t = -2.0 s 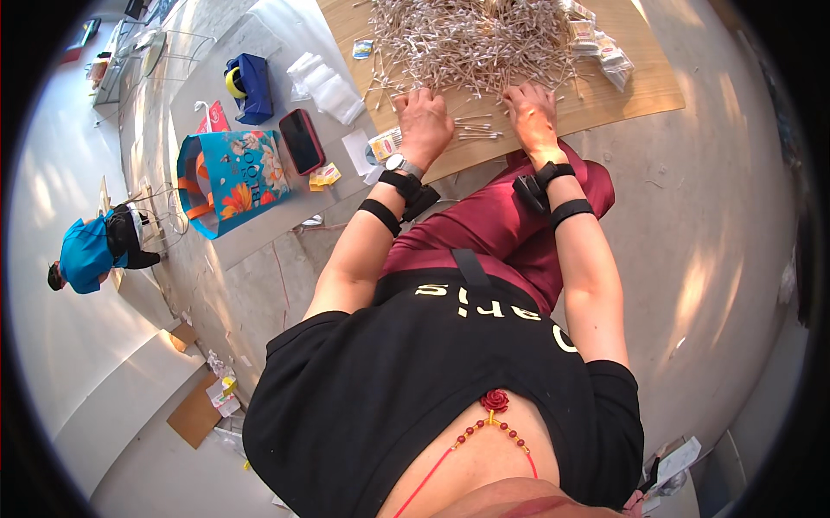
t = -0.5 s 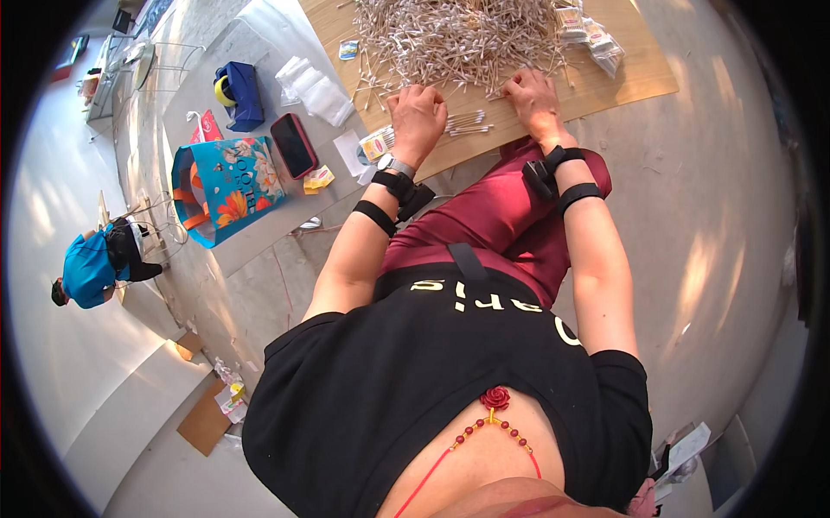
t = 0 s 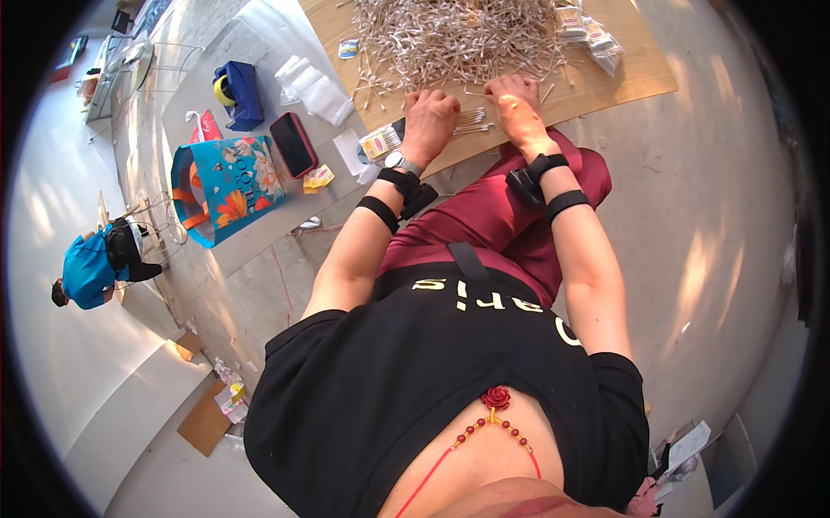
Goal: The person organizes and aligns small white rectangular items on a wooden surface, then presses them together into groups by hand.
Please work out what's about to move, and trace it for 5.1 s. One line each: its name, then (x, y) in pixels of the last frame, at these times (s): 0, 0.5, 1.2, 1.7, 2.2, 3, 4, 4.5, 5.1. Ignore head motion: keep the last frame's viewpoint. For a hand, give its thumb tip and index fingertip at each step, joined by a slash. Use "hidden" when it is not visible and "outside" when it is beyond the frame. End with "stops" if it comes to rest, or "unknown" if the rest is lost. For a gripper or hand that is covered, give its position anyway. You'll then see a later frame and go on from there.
left hand: (454, 111)/(455, 111) (447, 104)/(446, 100) (489, 100)/(482, 93) (453, 106)/(451, 104) (448, 108)/(446, 106) (445, 114)/(448, 111) (456, 83)/(455, 78) (460, 77)/(462, 73) (443, 96)/(444, 92)
right hand: (492, 97)/(487, 92) (502, 89)/(501, 83) (553, 99)/(556, 97) (499, 87)/(507, 83) (502, 82)/(510, 84) (476, 98)/(472, 94) (495, 103)/(498, 101) stops

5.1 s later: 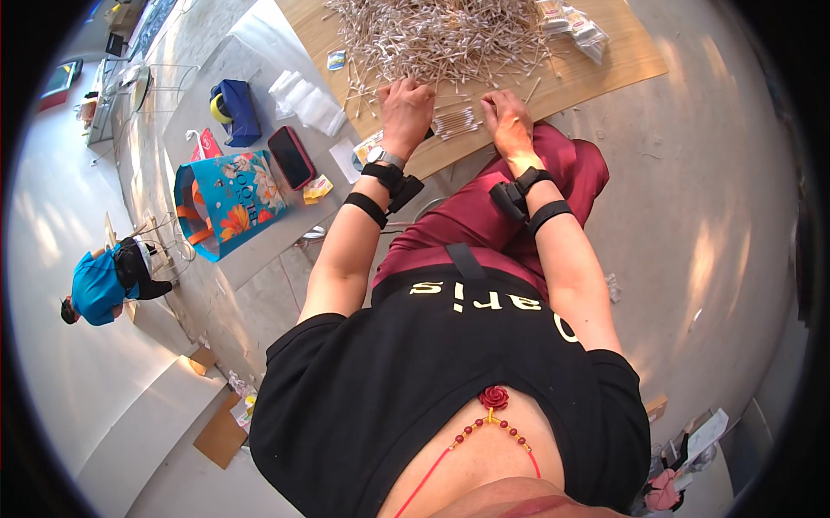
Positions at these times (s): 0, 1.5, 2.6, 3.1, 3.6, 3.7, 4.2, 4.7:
right hand: (483, 102)/(485, 99) (472, 147)/(486, 110) (461, 132)/(475, 93) unknown

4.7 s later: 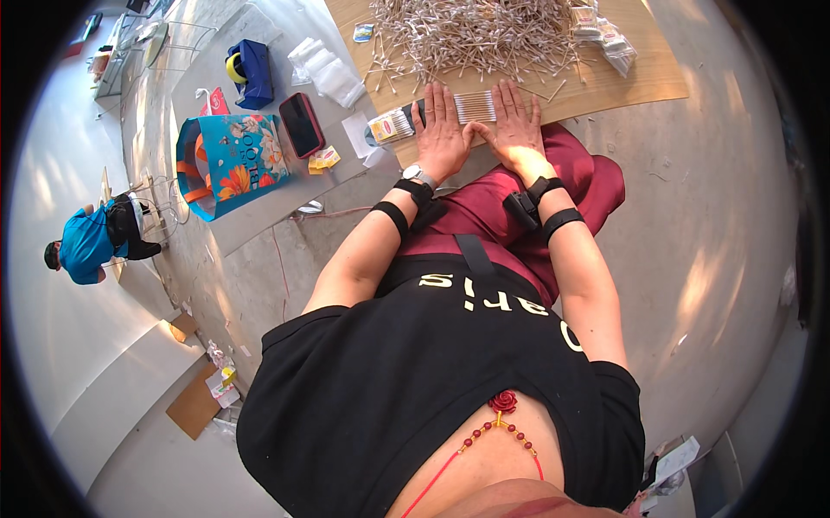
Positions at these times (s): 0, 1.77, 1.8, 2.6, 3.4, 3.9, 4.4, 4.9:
bunch of cotton swabs: (475, 107) (470, 111) (470, 111) (468, 110) (432, 113) (425, 114) (414, 117) (409, 119)
flat black card: (414, 114) (414, 114) (414, 114) (414, 114) (414, 114) (414, 115) (436, 108) (434, 108)
left hand: (473, 125)/(445, 90) (478, 122)/(464, 89) (478, 121)/(464, 89) (475, 124)/(462, 88) (412, 135)/(378, 110) (419, 136)/(385, 111) (415, 134)/(386, 110) (412, 136)/(387, 111)
right hand: (473, 125)/(496, 86) (459, 131)/(474, 92) (459, 131)/(475, 92) unknown

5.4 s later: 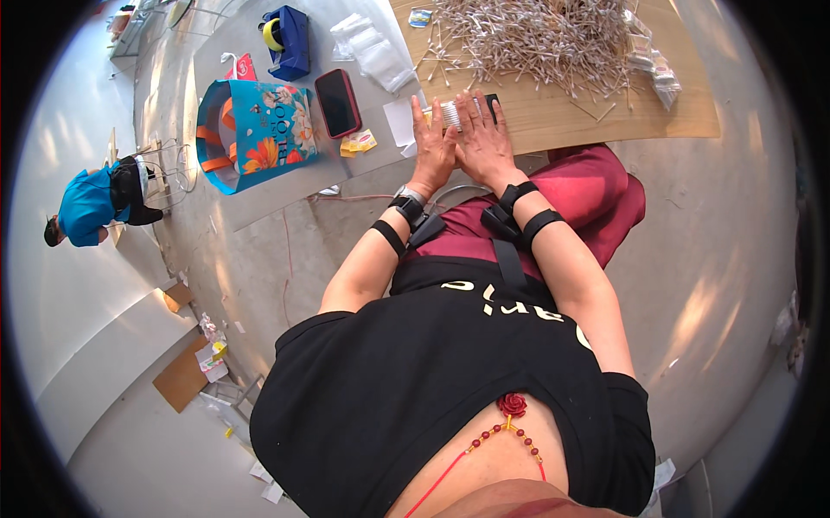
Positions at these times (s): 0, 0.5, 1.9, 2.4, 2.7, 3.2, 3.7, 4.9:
clear swab packet with yellow label: (441, 115) (439, 116) (439, 117) (439, 117) (418, 119) (433, 117) stops
flat black card: (488, 107) (488, 109) (484, 110) (481, 110) (482, 110) (458, 108) stops
left hand: (456, 129)/(436, 101) (458, 129)/(436, 101) (452, 125)/(428, 100) (451, 125)/(426, 101) (466, 100)/(456, 74) (525, 91)/(515, 83) (520, 114)/(514, 109) (501, 105)/(498, 102)
right hand: (451, 139)/(457, 97) (448, 137)/(452, 97) (448, 145)/(458, 100) (449, 142)/(454, 101) (493, 118)/(501, 88) (546, 112)/(557, 98) (550, 110)/(554, 105) (550, 116)/(557, 111)

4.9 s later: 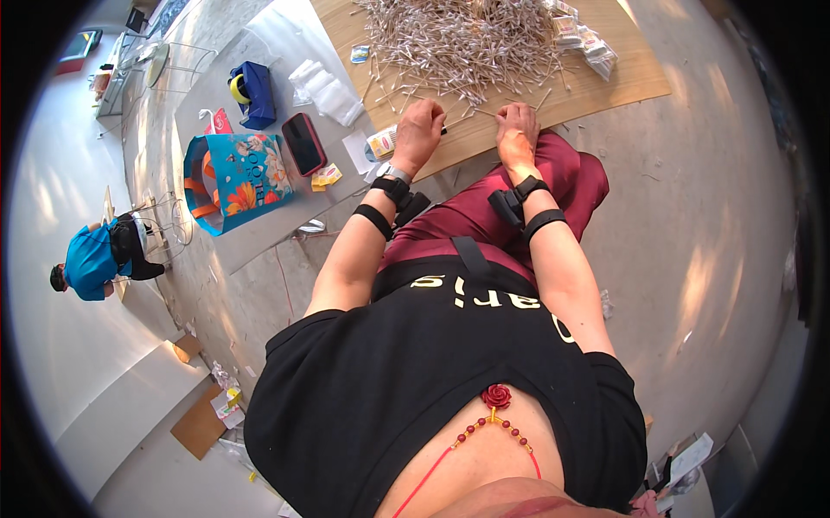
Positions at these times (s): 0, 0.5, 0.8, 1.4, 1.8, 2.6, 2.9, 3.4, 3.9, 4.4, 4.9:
left hand: (443, 118)/(440, 116) (449, 129)/(443, 124) (442, 122)/(437, 117) (459, 105)/(455, 104) (481, 85)/(473, 83) (453, 123)/(448, 122) (456, 124)/(451, 123) (447, 106)/(442, 103) (451, 119)/(448, 114) (456, 122)/(456, 115) (444, 80)/(440, 79)
right hand: (495, 118)/(500, 111) (507, 116)/(513, 108) (502, 121)/(506, 116) (495, 112)/(496, 108) (499, 110)/(502, 106) (484, 108)/(488, 97) (485, 106)/(489, 97) (483, 103)/(490, 96) (496, 97)/(500, 92) (483, 92)/(486, 88) (486, 99)/(487, 94)

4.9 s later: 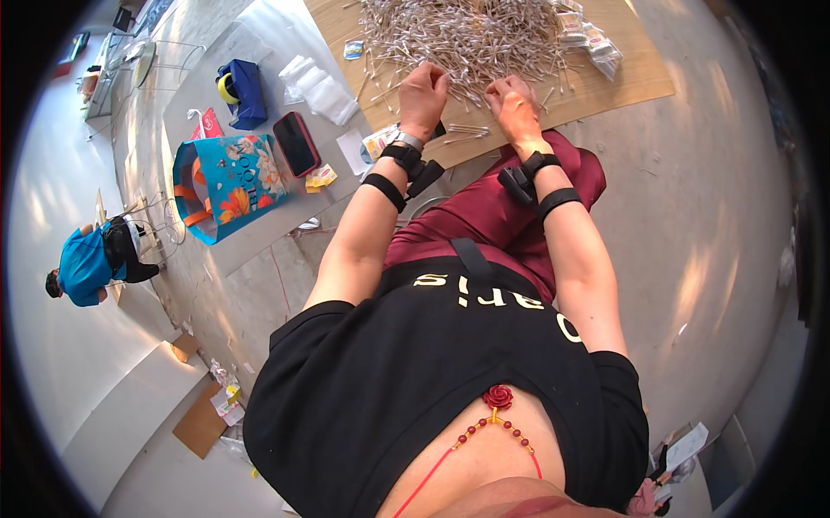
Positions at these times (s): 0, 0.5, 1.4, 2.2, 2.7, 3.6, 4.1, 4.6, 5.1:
left hand: (444, 76)/(440, 75) (421, 97)/(415, 96) (453, 118)/(454, 116) (445, 134)/(450, 130) (445, 132)/(449, 122) (460, 143)/(459, 133) (450, 120)/(448, 112) (475, 109)/(457, 106) (469, 106)/(471, 99)
right hand: (487, 97)/(489, 92) (486, 105)/(488, 100) (490, 111)/(493, 105) (480, 122)/(478, 116) (485, 123)/(478, 120) (490, 125)/(487, 118) (472, 114)/(478, 106) (487, 103)/(492, 103) (498, 104)/(501, 104)

